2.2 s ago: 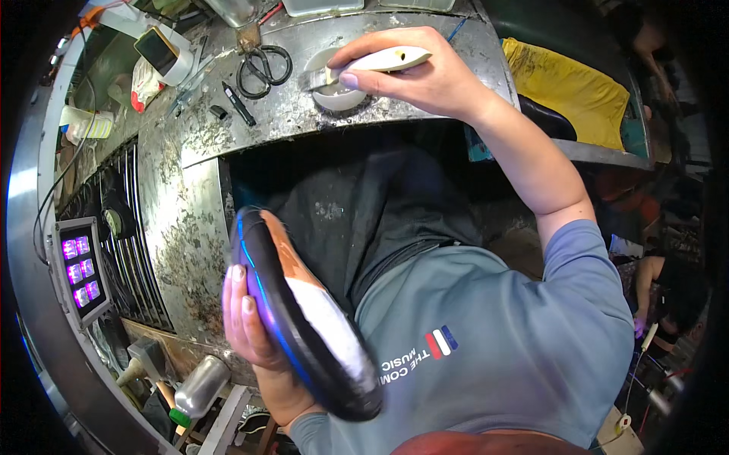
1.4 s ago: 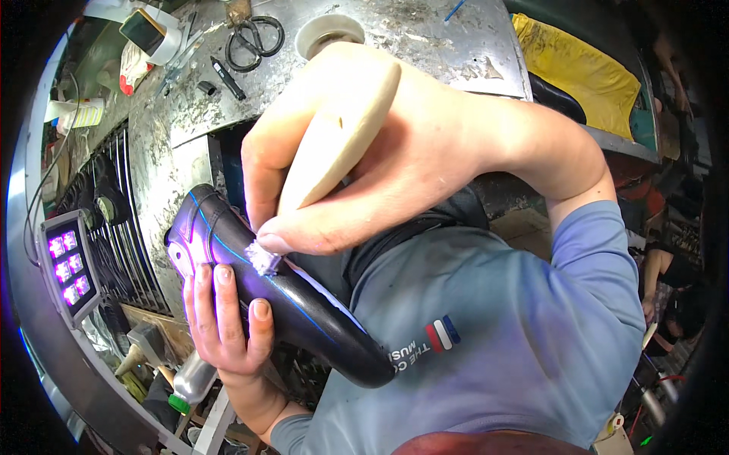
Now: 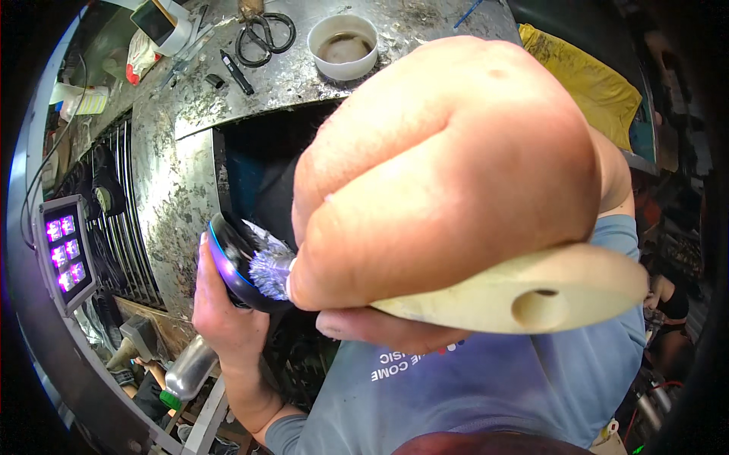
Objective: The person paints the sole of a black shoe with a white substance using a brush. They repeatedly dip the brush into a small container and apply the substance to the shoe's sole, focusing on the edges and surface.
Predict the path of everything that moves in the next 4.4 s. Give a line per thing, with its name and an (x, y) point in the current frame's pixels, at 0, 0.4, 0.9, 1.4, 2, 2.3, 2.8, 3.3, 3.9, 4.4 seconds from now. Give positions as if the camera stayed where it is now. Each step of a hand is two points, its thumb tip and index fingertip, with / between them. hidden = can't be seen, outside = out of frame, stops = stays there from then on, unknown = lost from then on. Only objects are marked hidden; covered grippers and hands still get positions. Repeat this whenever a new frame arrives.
paintbrush with cream handle: (467, 293) (440, 298) (354, 272) (346, 259) (376, 8) (358, 30) (354, 43) (316, 214) (355, 266) (368, 280)
black leather shoe: (241, 264) (215, 253) (253, 271) (273, 281) (286, 275) (282, 272) (280, 269) (281, 267) (254, 255) (251, 258)
left hand: (261, 273)/(204, 237) (297, 295)/(251, 258) (301, 318)/(274, 261) (266, 312)/(272, 253) (235, 287)/(251, 254) (231, 279)/(249, 249) (237, 277)/(252, 244) (257, 277)/(261, 230) (247, 271)/(254, 243) (233, 274)/(246, 249)
right hand: (402, 302)/(400, 269) (365, 295)/(366, 237) (296, 281)/(299, 244) (299, 281)/(316, 245) (354, 22)/(347, 12) (347, 40)/(349, 30) (328, 61)/(311, 52) (291, 248)/(279, 223) (341, 270)/(325, 246) (360, 265)/(344, 245)

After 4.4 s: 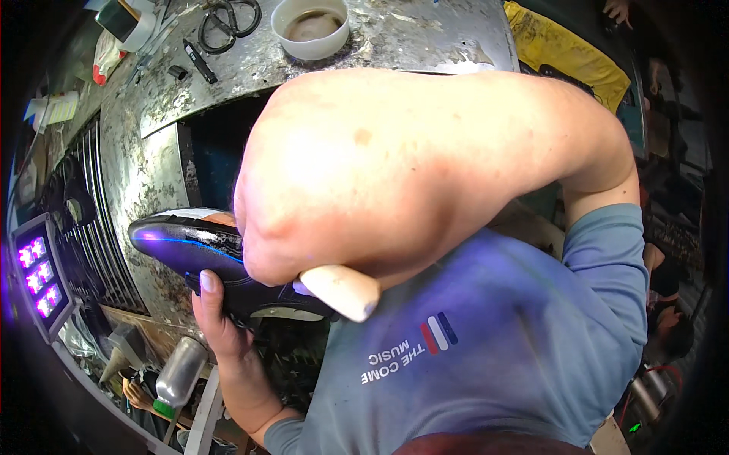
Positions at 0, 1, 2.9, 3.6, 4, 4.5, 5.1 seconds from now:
paintbrush with cream handle: (338, 290) (456, 351) (256, 231) (258, 214) (281, 228) (270, 310) (293, 198)
black leather shoe: (222, 259) (214, 254) (243, 309) (238, 325) (238, 331) (239, 359) (236, 321)
left hand: (205, 278)/(216, 249) (199, 266)/(226, 218) (268, 251)/(299, 207) (290, 243)/(317, 202) (304, 241)/(322, 214) (290, 236)/(318, 234) (281, 259)/(292, 248)
right hand: (328, 273)/(308, 251) (350, 291)/(327, 264) (235, 272)/(211, 236) (262, 282)/(228, 249) (294, 305)/(263, 286) (248, 321)/(205, 289) (269, 255)/(236, 236)

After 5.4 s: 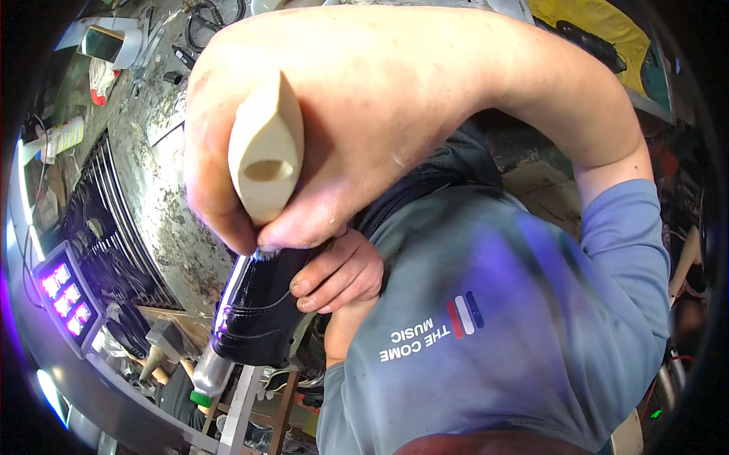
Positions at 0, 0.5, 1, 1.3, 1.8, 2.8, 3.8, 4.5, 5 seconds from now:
paintbrush with cream handle: (267, 159) (307, 51) (345, 32) (355, 5) outside (515, 7) (375, 86) outside outside
black leather shoe: (260, 307) (242, 294) (156, 265) (121, 238) (115, 199) hidden hidden hidden hidden
black leather shoe: (563, 43) (563, 43) (563, 43) (563, 43) (563, 43) (573, 56) (269, 210) (297, 260) (279, 257)
left hand: (295, 263)/(311, 238) (265, 275)/(282, 222) (156, 273)/(143, 271) (117, 233)/(106, 242) (104, 205)/(95, 218) (213, 239)/(193, 231) (217, 281)/(216, 189) (259, 304)/(264, 228) (280, 293)/(236, 252)
right hand: (285, 220)/(256, 206) (293, 103)/(261, 84) (349, 58)/(319, 40) (366, 24)/(339, 6) (346, 18)/(337, 1) (524, 51)/(510, 10) (416, 250)/(342, 161) outside outside

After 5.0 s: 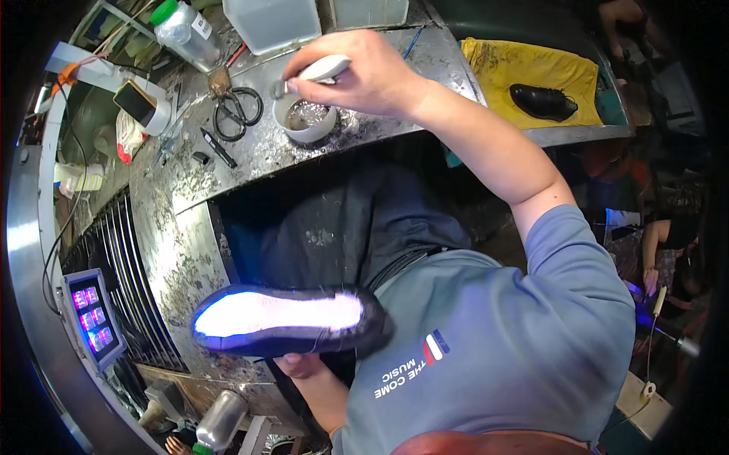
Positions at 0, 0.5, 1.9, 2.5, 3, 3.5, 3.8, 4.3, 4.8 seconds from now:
paintbrush with cream handle: (314, 73) (327, 115) (374, 243) (400, 277) (397, 307) (360, 312) (334, 300) (320, 295) (323, 283)
black leather shoe: (290, 321) (303, 339) (284, 333) (273, 327) (256, 320) (225, 308) (253, 320) (281, 327) (287, 328)
left hand: (294, 346)/(256, 312) (275, 340)/(256, 334) (246, 327)/(241, 312) (250, 332)/(219, 300) (276, 331)/(228, 303) (313, 350)/(271, 322) (321, 359)/(283, 323) (290, 354)/(274, 310) (262, 344)/(269, 303)
right hand: (294, 94)/(293, 82) (316, 138)/(300, 123) (332, 304)/(332, 276) (350, 322)/(345, 305) (334, 324)/(332, 298) (295, 314)/(291, 278) (277, 315)/(273, 288) (286, 316)/(288, 296) (297, 324)/(294, 302)

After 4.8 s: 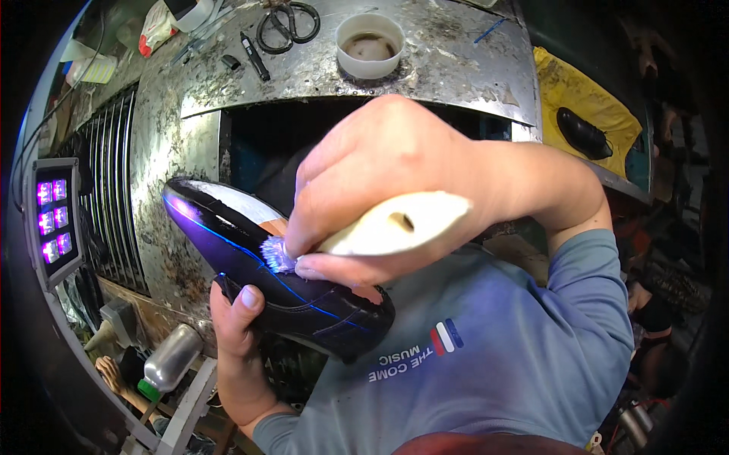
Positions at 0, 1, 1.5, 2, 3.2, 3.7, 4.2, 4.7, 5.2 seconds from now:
paintbrush with cream handle: (370, 231) (399, 36) (350, 187) (370, 239) (399, 277) (454, 306) (498, 185) (383, 26) (392, 30)
black leather shoe: (277, 273) (283, 261) (287, 260) (262, 254) (240, 252) (241, 253) (280, 273) (277, 248) (271, 241)
left hand: (251, 289)/(265, 239) (233, 264)/(251, 231) (263, 266)/(270, 225) (254, 259)/(257, 230) (212, 260)/(231, 237) (206, 261)/(236, 226) (246, 236)/(278, 207) (274, 250)/(332, 212) (275, 239)/(331, 203)
right hand: (321, 276)/(323, 246) (381, 41)/(373, 34) (310, 229)/(304, 202) (350, 258)/(341, 231) (393, 264)/(390, 235) (396, 247)/(388, 222) (394, 169)/(383, 140) (375, 33)/(381, 24) (363, 41)/(356, 28)

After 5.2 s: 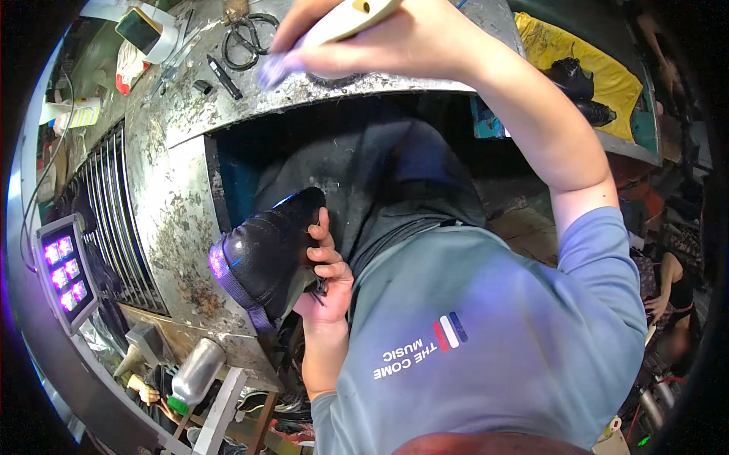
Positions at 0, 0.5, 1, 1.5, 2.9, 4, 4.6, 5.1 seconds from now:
paintbrush with cream handle: (330, 31) (313, 260) (307, 223) (333, 243) (358, 106) (400, 48) (548, 70) (636, 87)
black leather shoe: (268, 256) (266, 317) (259, 321) (257, 337) (196, 283) (110, 204) hidden hidden
black leather shoe: (569, 80) (569, 80) (569, 80) (569, 80) (569, 80) (569, 80) (571, 80) (590, 68)
left hand: (271, 253)/(322, 210) (278, 260)/(307, 222) (300, 251)/(329, 217) (321, 246)/(349, 227) (186, 290)/(181, 269) (103, 200)/(94, 212) (175, 256)/(161, 252) (234, 249)/(217, 237)
right hand: (299, 53)/(294, 38) (278, 266)/(261, 237) (275, 263)/(257, 239) (280, 276)/(256, 253) (344, 138)/(320, 119) (363, 67)/(358, 49) (549, 89)/(541, 63) (621, 70)/(629, 67)

